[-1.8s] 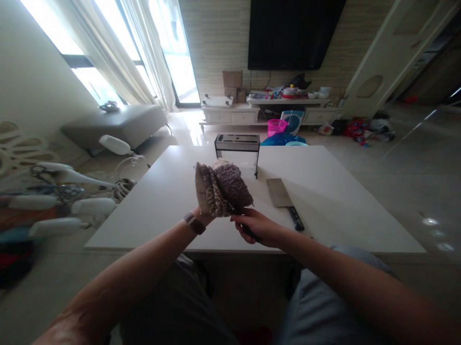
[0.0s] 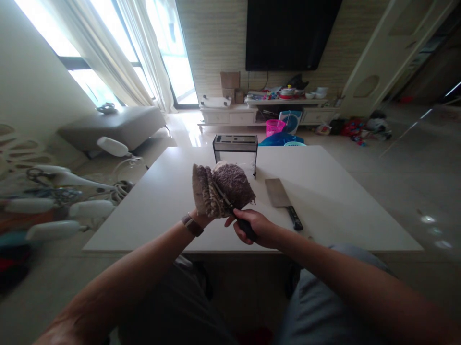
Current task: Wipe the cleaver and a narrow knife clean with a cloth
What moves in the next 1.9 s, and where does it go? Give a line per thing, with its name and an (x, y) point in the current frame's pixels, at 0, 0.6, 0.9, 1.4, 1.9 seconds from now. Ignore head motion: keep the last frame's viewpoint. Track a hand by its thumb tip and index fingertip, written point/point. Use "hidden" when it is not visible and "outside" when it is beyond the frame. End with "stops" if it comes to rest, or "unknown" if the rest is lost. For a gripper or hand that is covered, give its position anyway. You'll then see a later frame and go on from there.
brown shaggy cloth: (221, 190) (206, 180) (194, 175) (182, 173) (196, 178)
narrow black-handled knife: (232, 207) (224, 205) (224, 206) (219, 202) (222, 192)
left hand: (215, 175)/(224, 168) (184, 162)/(210, 156) (169, 157)/(199, 150) (154, 158)/(188, 150) (193, 162)/(195, 153)
right hand: (232, 209)/(228, 225) (228, 212)/(231, 227) (229, 215)/(233, 228) (232, 219)/(239, 229) (236, 215)/(240, 218)

